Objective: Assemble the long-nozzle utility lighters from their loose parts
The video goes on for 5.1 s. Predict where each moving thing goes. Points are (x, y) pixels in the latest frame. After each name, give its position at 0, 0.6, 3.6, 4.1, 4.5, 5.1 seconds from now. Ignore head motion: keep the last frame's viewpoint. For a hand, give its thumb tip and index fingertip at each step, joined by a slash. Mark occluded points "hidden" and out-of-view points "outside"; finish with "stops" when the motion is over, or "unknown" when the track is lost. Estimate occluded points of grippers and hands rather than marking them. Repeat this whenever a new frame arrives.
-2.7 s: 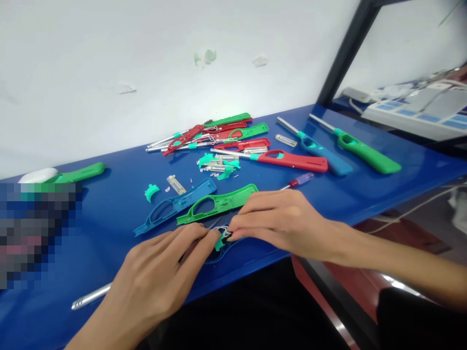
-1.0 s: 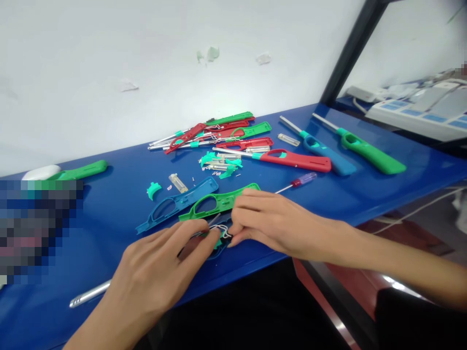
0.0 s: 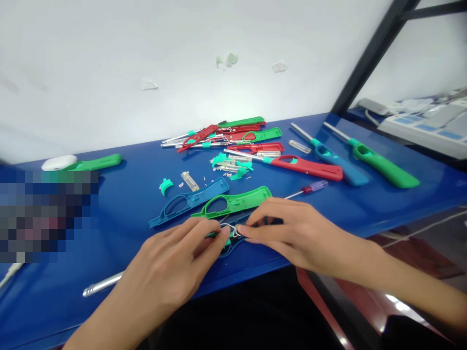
open blue lighter body with metal nozzle: (228, 240) (231, 242) hidden (205, 247) stops
right hand: (256, 237)/(239, 238) (254, 229)/(239, 239) (232, 214)/(217, 218) (225, 221)/(221, 225) (233, 226)/(227, 233) (235, 237)/(223, 239)

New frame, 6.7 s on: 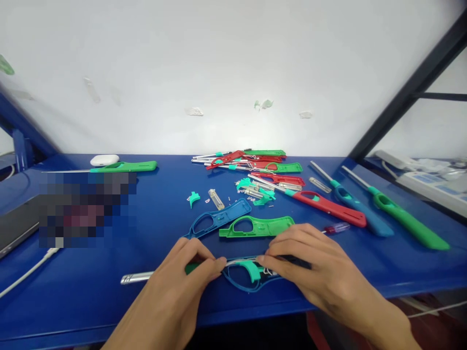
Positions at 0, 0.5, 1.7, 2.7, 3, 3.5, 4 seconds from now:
clear gas reservoir: (216, 199) (216, 199) (212, 195) (246, 198) (250, 198) (250, 198) (246, 196)
tiny white plastic part: (207, 200) (207, 200) hidden hidden hidden hidden (220, 204)
left hand: (198, 270)/(227, 268) (189, 272)/(233, 264) (203, 269)/(231, 262) (202, 208)/(201, 199) (205, 208)/(205, 194) (213, 199)/(211, 193) (221, 201)/(215, 198)
right hand: (273, 266)/(259, 267) (278, 266)/(257, 267) (206, 197)/(220, 199) (245, 197)/(244, 204) (249, 196)/(248, 203) (248, 199)/(247, 203) (244, 207)/(251, 205)

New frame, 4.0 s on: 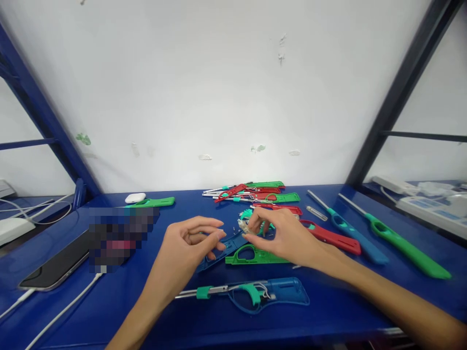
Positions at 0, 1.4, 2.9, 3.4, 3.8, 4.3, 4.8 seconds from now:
open blue lighter body with metal nozzle: (240, 293) (240, 293) (240, 293) (240, 293) (240, 293) (253, 295) (256, 295)
clear gas reservoir: (246, 227) (246, 241) (238, 256) (238, 253) (264, 232) (291, 280) (292, 284)
tiny white plastic part: (225, 233) (229, 235) (232, 255) (232, 253) hidden hidden hidden
left hand: (226, 231)/(222, 229) (230, 232)/(226, 231) (237, 251)/(220, 256) (238, 244)/(221, 253) (243, 248)/(244, 253) (254, 275)/(264, 288) (253, 273)/(259, 286)
right hand: (245, 236)/(251, 233) (241, 246)/(243, 242) (251, 250)/(244, 263) (248, 247)/(245, 259) (259, 241)/(260, 237) (287, 288)/(279, 282) (286, 290)/(275, 275)

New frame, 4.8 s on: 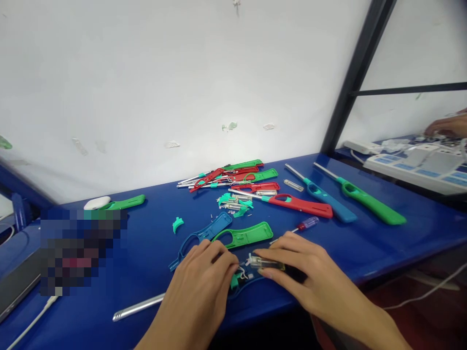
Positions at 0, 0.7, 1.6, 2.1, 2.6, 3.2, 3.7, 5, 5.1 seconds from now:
left hand: (229, 260)/(237, 271) (228, 260)/(245, 258) (230, 261)/(244, 263) (232, 264)/(244, 266) (232, 263)/(243, 266) (230, 264)/(242, 263) (222, 280)/(232, 259) (232, 295)/(242, 272) (231, 296)/(241, 272)
right hand: (263, 269)/(251, 257) (262, 271)/(249, 259) (262, 272)/(246, 260) (260, 270)/(243, 258) stops

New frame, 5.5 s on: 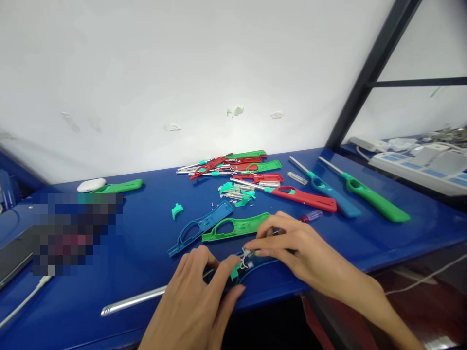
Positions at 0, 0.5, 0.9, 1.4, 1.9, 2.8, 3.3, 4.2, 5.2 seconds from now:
open blue lighter body with metal nozzle: (231, 269) (230, 270) (229, 268) (229, 268) (230, 268) (215, 274) stops
blue casing half: (204, 225) (204, 225) (204, 225) (204, 225) (204, 225) (203, 224) (205, 231) (239, 262) (241, 268)
left hand: (230, 283)/(239, 260) (231, 282)/(243, 257) (231, 283)/(246, 257) (229, 284)/(246, 257) (227, 283)/(244, 262) (182, 263)/(192, 236) (174, 255)/(179, 228) (188, 282)/(209, 256) (192, 275)/(209, 266)
right hand: (262, 247)/(242, 249) (263, 249)/(242, 252) (264, 263)/(241, 253) (265, 264)/(244, 252) (268, 269)/(252, 256) (235, 212)/(219, 219) (230, 218)/(216, 223) (264, 266)/(241, 238) (263, 272)/(244, 249)

